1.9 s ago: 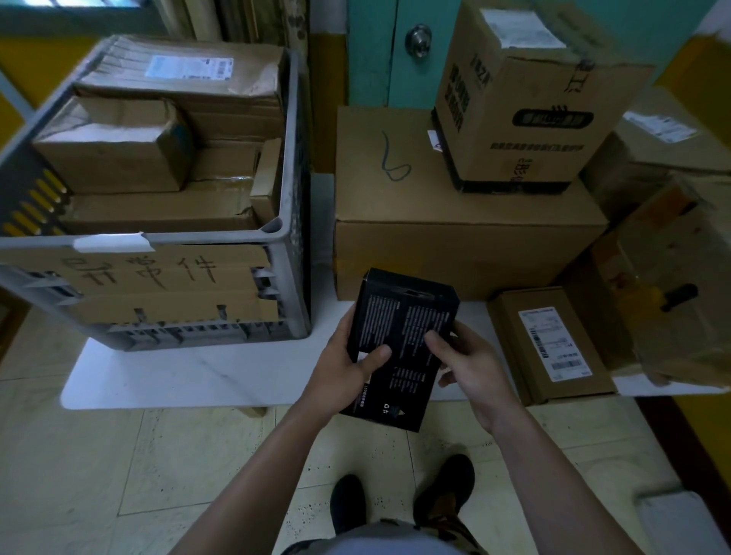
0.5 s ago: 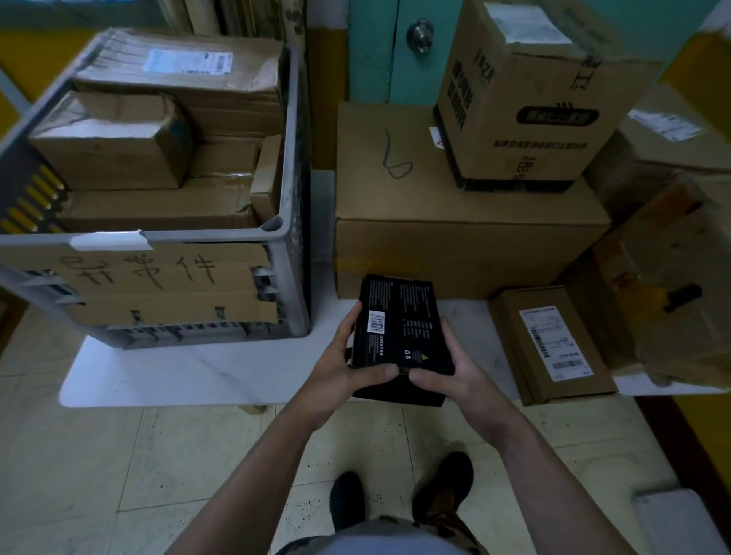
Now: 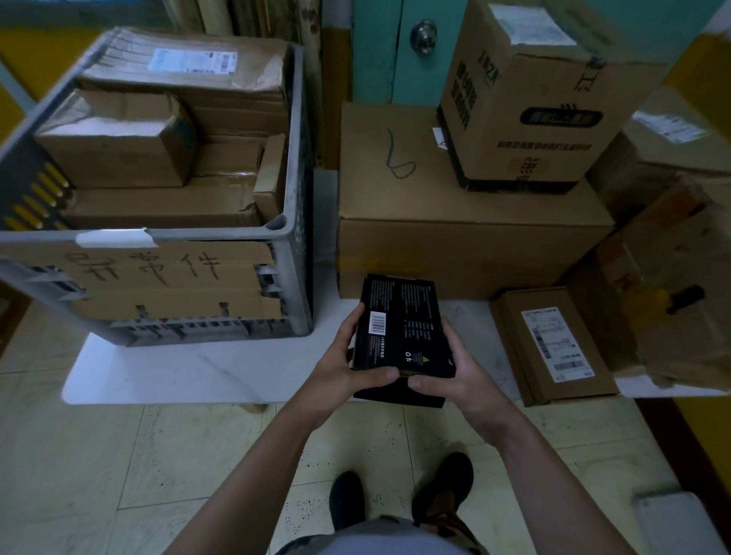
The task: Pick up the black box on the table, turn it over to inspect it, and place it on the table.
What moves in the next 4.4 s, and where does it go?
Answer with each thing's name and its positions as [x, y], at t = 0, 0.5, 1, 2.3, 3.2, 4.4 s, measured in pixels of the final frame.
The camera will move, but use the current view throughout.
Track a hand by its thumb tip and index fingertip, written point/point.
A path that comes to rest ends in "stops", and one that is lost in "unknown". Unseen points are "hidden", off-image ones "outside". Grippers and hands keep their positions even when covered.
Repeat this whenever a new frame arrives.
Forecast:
black box with white label: [402, 339] [408, 339] [409, 355] [397, 354] [409, 363] [481, 344]
left hand: [400, 378]/[372, 305] [399, 407]/[368, 312] [401, 359]/[377, 318] [363, 338]/[368, 331] [384, 356]/[381, 337] [453, 344]/[442, 337]
right hand: [404, 389]/[428, 311] [415, 413]/[446, 319] [423, 375]/[430, 331] [421, 365]/[433, 332] [439, 357]/[438, 341] [509, 363]/[520, 344]

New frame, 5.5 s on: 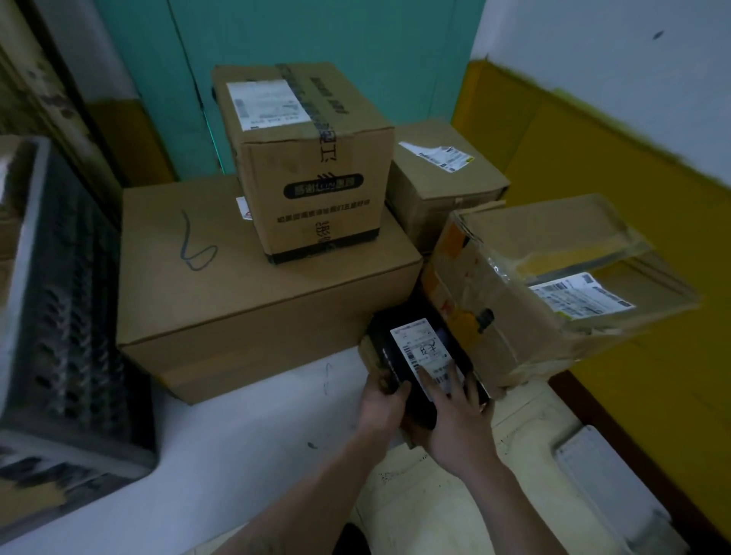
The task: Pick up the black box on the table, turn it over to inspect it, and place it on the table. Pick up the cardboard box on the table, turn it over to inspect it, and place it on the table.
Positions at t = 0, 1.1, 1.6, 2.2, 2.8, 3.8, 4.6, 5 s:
black box with white label: [424, 360] [407, 407] stops
printed cardboard box with black stripe: [306, 164] [306, 164] [306, 164] [314, 166] [314, 168] [265, 161] [163, 247] [166, 364]
left hand: [407, 382]/[396, 371] [319, 340]/[310, 326] [279, 226]/[259, 201] [285, 112]/[242, 87] [287, 116]/[252, 96] [259, 224]/[174, 179] [59, 348]/outside outside
right hand: [405, 416]/[423, 361] [343, 358]/[354, 309] [326, 230]/[345, 180] [333, 110]/[368, 85] [329, 108]/[379, 106] [298, 201]/[355, 134] [184, 303]/[244, 196] [87, 372]/[234, 200]

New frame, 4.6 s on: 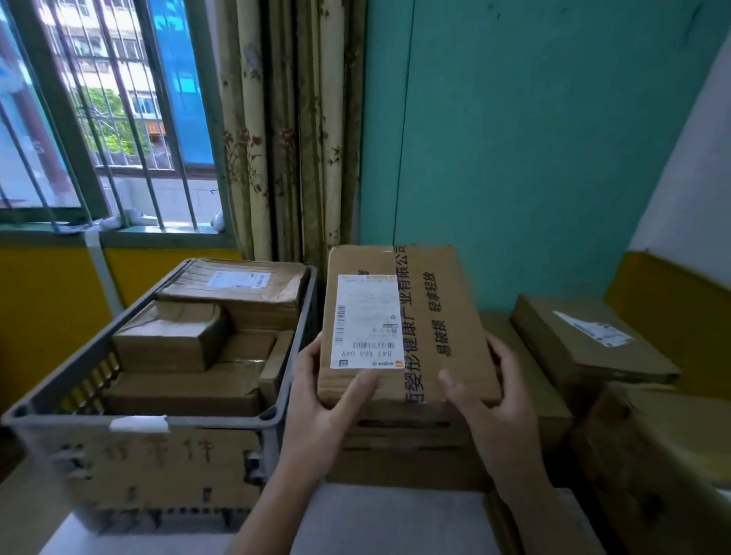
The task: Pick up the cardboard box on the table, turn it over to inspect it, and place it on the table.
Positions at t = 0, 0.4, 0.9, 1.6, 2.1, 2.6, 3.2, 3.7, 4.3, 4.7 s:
printed cardboard box with black stripe: [405, 347] [404, 415] [388, 482] [380, 527] [391, 520] [399, 521] [396, 534] outside outside outside
left hand: [383, 382]/[339, 337] [352, 377]/[328, 328] [327, 394]/[319, 357] [333, 461]/[323, 426] [305, 407]/[323, 417] [338, 465]/[324, 460] [359, 478]/[336, 463] [380, 506]/[340, 469] [365, 477]/[337, 460] [383, 495]/[351, 465]
right hand: [436, 380]/[474, 331] [431, 391]/[487, 334] [431, 414]/[449, 375] [414, 477]/[430, 432] [430, 463]/[443, 412] [440, 454]/[443, 453] [419, 486]/[441, 469] [416, 499]/[447, 470] [419, 484]/[441, 454] [447, 478]/[462, 464]

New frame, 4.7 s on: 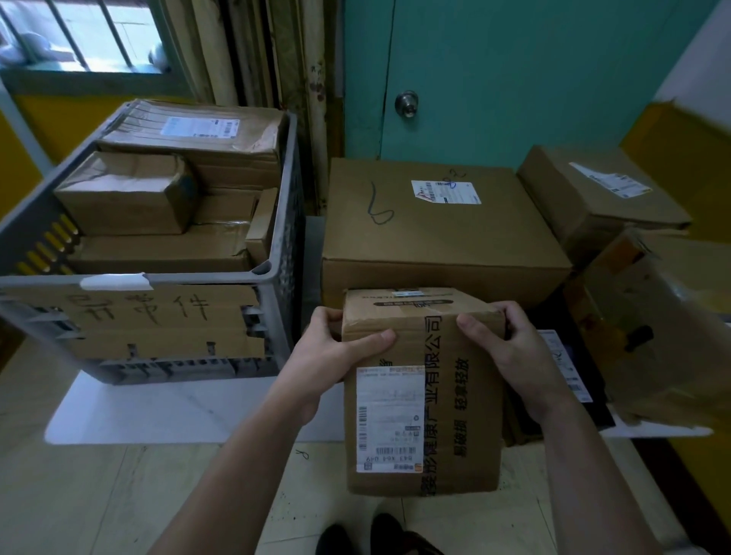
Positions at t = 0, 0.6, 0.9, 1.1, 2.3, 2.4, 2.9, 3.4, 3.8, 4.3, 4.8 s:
printed cardboard box with black stripe: [423, 391] [408, 392] [404, 382] [398, 362] [429, 379] [434, 388] [439, 404] [443, 405] [451, 409] stops
left hand: [397, 337]/[357, 315] [362, 324]/[342, 326] [354, 329]/[351, 333] [359, 332]/[338, 322] [410, 329]/[359, 316] [413, 333]/[361, 320] [422, 367]/[354, 335] [414, 360]/[373, 332] [417, 349]/[381, 346] [350, 348]/[383, 352] [352, 339]/[378, 351]
right hand: [462, 320]/[472, 310] [460, 312]/[457, 316] [466, 313]/[444, 318] [452, 321]/[453, 336] [448, 336]/[462, 322] [457, 339]/[471, 323] [469, 369]/[488, 313] [475, 365]/[484, 329] [481, 378]/[488, 337] [488, 383]/[486, 329] [514, 351]/[473, 353]

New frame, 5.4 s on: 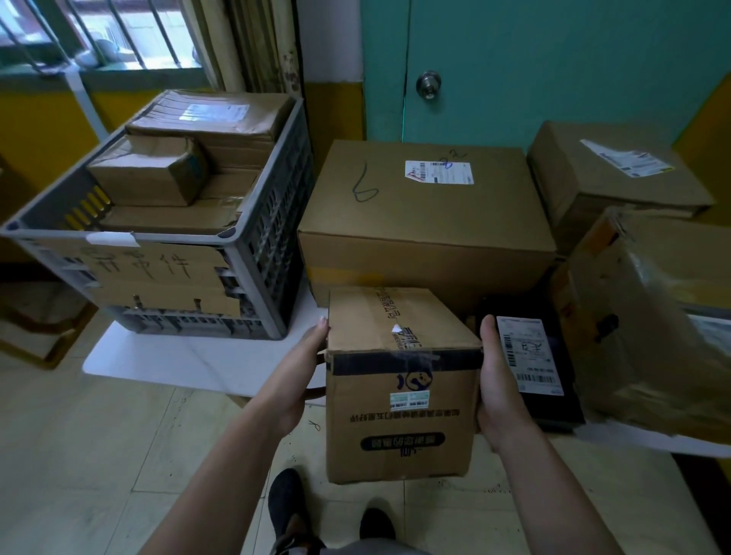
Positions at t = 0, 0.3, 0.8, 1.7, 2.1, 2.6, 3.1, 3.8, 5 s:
printed cardboard box with black stripe: [401, 383] [409, 387] [403, 395] [390, 357] [387, 373] [391, 363] [392, 378] [383, 346] [395, 370]
left hand: [324, 311]/[348, 324] [338, 315]/[347, 324] [338, 323]/[344, 339] [350, 322]/[333, 307] [338, 295]/[334, 307] [312, 291]/[342, 308] [317, 298]/[340, 305] [308, 289]/[320, 303] [352, 311]/[336, 317]
right hand: [482, 315]/[444, 326] [484, 323]/[449, 332] [459, 319]/[435, 336] [434, 327]/[442, 321] [437, 322]/[442, 321] [466, 307]/[451, 322] [460, 311]/[450, 311] [448, 305]/[442, 316] [439, 320]/[457, 327]

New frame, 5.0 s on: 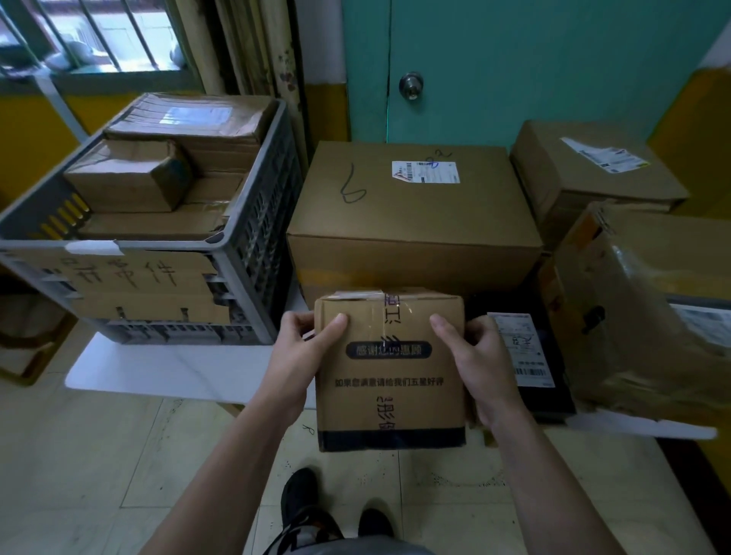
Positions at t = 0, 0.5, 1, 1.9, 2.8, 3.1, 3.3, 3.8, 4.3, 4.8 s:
printed cardboard box with black stripe: [391, 370] [390, 377] [388, 383] [389, 388] [385, 378] [384, 349] [384, 352] [390, 374] [395, 372] [381, 366]
left hand: [345, 312]/[329, 319] [332, 308]/[323, 326] [330, 329]/[335, 326] [338, 336]/[331, 333] [357, 339]/[333, 325] [359, 321]/[329, 310] [355, 318]/[331, 315] [348, 302]/[336, 312] [339, 284]/[337, 310] [320, 308]/[321, 317]
right hand: [433, 318]/[450, 324] [425, 324]/[447, 324] [431, 325]/[435, 322] [442, 342]/[429, 341] [423, 342]/[436, 340] [416, 332]/[444, 295] [417, 331]/[441, 296] [433, 318]/[438, 306] [449, 315]/[441, 314] [461, 306]/[436, 321]

